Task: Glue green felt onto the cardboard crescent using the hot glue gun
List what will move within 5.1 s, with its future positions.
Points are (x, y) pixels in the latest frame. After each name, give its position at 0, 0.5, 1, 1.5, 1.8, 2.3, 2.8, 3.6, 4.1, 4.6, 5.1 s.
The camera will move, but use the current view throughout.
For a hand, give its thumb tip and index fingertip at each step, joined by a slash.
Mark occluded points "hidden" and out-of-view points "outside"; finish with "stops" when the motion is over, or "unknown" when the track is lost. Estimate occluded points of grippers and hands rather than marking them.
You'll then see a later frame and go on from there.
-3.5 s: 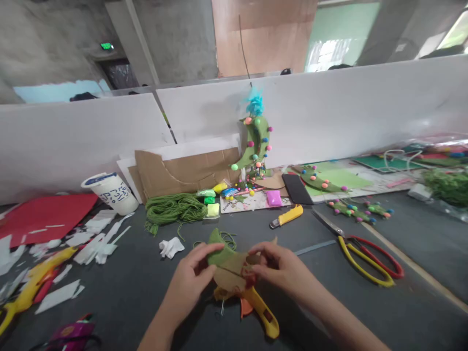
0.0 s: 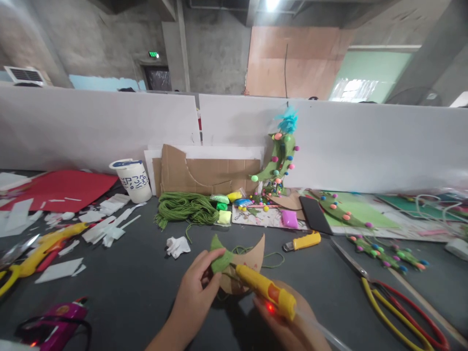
cardboard crescent with green wrapped tip: (238, 263) (214, 246) (232, 262) (216, 259) (241, 300) (238, 319) (237, 324) (241, 323) (246, 328) stops
yellow hot glue gun: hidden (262, 298) (250, 323) (250, 323) (250, 323) (250, 323) (250, 323) (250, 323) hidden hidden hidden
loose green yarn strand: (271, 259) (271, 259) (271, 259) (247, 266) (245, 262) (247, 261) (248, 262) (248, 262) (243, 263) stops
left hand: (218, 274)/(226, 255) (200, 251)/(199, 235) (206, 262)/(207, 244) (194, 261)/(198, 242) (207, 284)/(224, 266) (215, 305)/(239, 285) (218, 312)/(242, 288) (221, 310)/(244, 288) (222, 318)/(251, 292) stops

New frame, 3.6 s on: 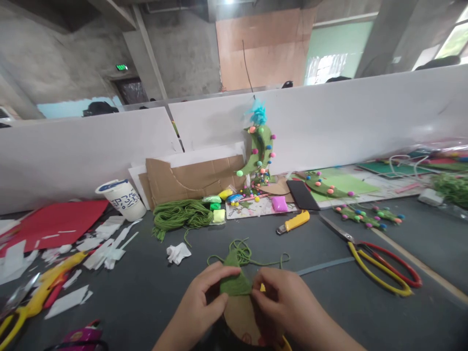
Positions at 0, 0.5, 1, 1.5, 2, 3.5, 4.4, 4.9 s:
cardboard crescent with green wrapped tip: (240, 307) (243, 310) (241, 312) (241, 311) (241, 311) (242, 312) (246, 293) hidden
loose green yarn strand: (241, 253) (237, 254) (234, 255) (235, 254) (235, 254) (234, 256) (244, 246) (252, 247)
left hand: (221, 301)/(240, 276) (222, 307)/(245, 278) (223, 307)/(245, 279) (222, 308)/(244, 279) (222, 307)/(245, 278) (223, 305)/(244, 278) (238, 279)/(246, 259) unknown
right hand: (260, 291)/(258, 299) (260, 291)/(262, 297) (259, 291)/(262, 297) (256, 291)/(259, 302) (256, 289)/(258, 301) (258, 291)/(260, 302) (262, 279)/(258, 286) (260, 275)/(254, 280)

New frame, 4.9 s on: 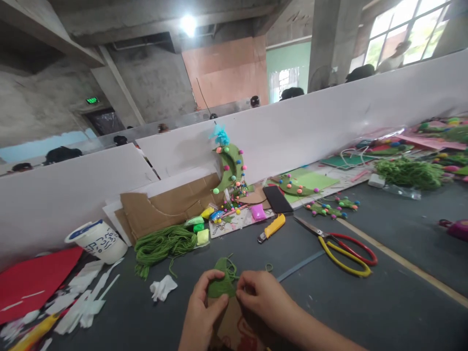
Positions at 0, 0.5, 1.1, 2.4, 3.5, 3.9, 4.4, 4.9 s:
cardboard crescent with green wrapped tip: hidden hidden (226, 306) (202, 283) (199, 284) (206, 290) (219, 307) (219, 313)
yellow hot glue gun: hidden hidden hidden (234, 325) (230, 332) (250, 273) (257, 275) (258, 297)
right hand: (242, 294)/(238, 300) (243, 297)/(239, 302) (242, 297)/(239, 302) (256, 262)/(249, 261) outside/(240, 337) (252, 283)/(252, 284) (249, 288)/(250, 292) (250, 312)/(245, 303)

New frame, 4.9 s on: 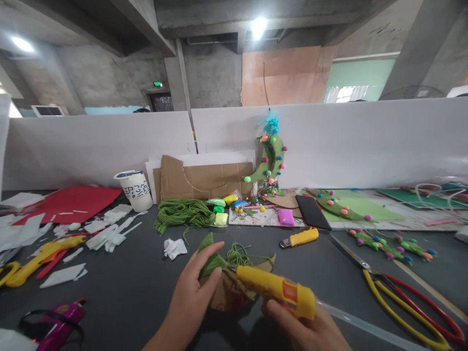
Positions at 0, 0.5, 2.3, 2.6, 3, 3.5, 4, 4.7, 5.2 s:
cardboard crescent with green wrapped tip: (228, 288) (232, 289) (233, 288) (234, 286) (209, 253) (219, 269) (220, 275) (217, 289) (228, 297)
yellow hot glue gun: (282, 291) (275, 296) (273, 299) (278, 286) (259, 313) (267, 317) stops
left hand: (216, 267)/(221, 246) (220, 268)/(224, 247) (220, 271)/(225, 249) (221, 270)/(226, 248) (193, 242)/(193, 226) (198, 251)/(196, 231) (203, 255)/(202, 235) (198, 262)/(205, 243) (210, 270)/(218, 249)
right hand: (266, 301)/(260, 292) (264, 306)/(254, 301) (263, 313)/(267, 320) (266, 293)/(263, 294) (267, 338)/(256, 338) (258, 282)/(258, 256) (274, 258)/(271, 251) (265, 274)/(265, 276) (270, 277)/(262, 265)

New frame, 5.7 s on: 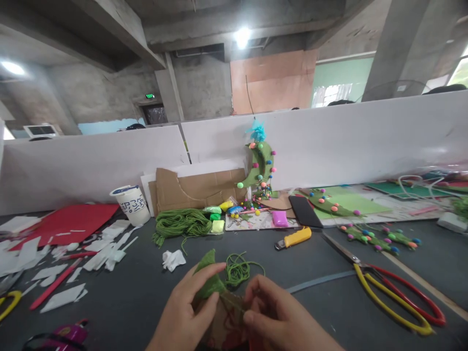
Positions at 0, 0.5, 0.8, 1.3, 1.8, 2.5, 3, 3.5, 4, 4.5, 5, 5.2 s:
cardboard crescent with green wrapped tip: (223, 314) (226, 323) (229, 327) (232, 328) (235, 328) (236, 330) (236, 329) (235, 324) (236, 317) stops
left hand: (210, 290)/(224, 267) (216, 314)/(238, 286) (222, 311)/(239, 282) (223, 312)/(240, 282) (225, 313)/(240, 283) (225, 318)/(243, 288) (226, 318)/(243, 289) (229, 299)/(224, 256) (233, 295)/(232, 269) (238, 295)/(236, 271) (242, 300)/(241, 279) (237, 293)/(236, 279)
right hand: (247, 311)/(251, 308) (248, 331)/(235, 312) (251, 312)/(250, 327) (253, 308)/(251, 318) (252, 311)/(245, 317) (251, 309)/(242, 310) (254, 316)/(244, 322) (254, 317)/(251, 324) (242, 313)/(249, 319) (242, 312)/(249, 313) stops

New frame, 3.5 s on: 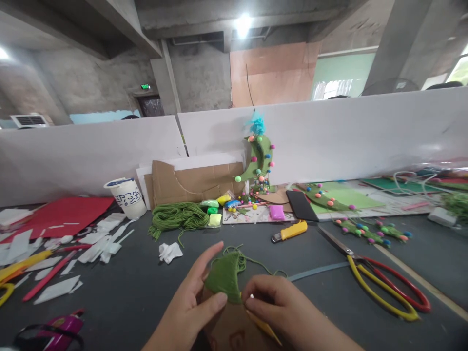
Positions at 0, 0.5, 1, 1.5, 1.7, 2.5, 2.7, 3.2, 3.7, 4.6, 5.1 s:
cardboard crescent with green wrapped tip: (230, 314) (231, 307) (232, 307) (232, 307) (233, 305) (226, 311) (220, 312) (220, 317) (226, 320) (236, 308) (236, 307)
left hand: (225, 290)/(221, 248) (229, 286)/(228, 261) (234, 286)/(232, 263) (237, 291)/(237, 270) (233, 284)/(232, 271) (223, 281)/(226, 289) (229, 302)/(230, 291) (220, 271)/(245, 267) (224, 277)/(247, 273) (214, 292)/(225, 272) (226, 289)/(220, 246)
right hand: (250, 307)/(246, 313) (238, 303)/(244, 309) (238, 303)/(245, 304) (235, 302)/(245, 305) (237, 301)/(246, 303) (230, 316)/(236, 321) (230, 327)/(233, 330) (242, 310)/(241, 321) (247, 302)/(251, 310) (253, 291)/(262, 295) (247, 292)/(255, 296)

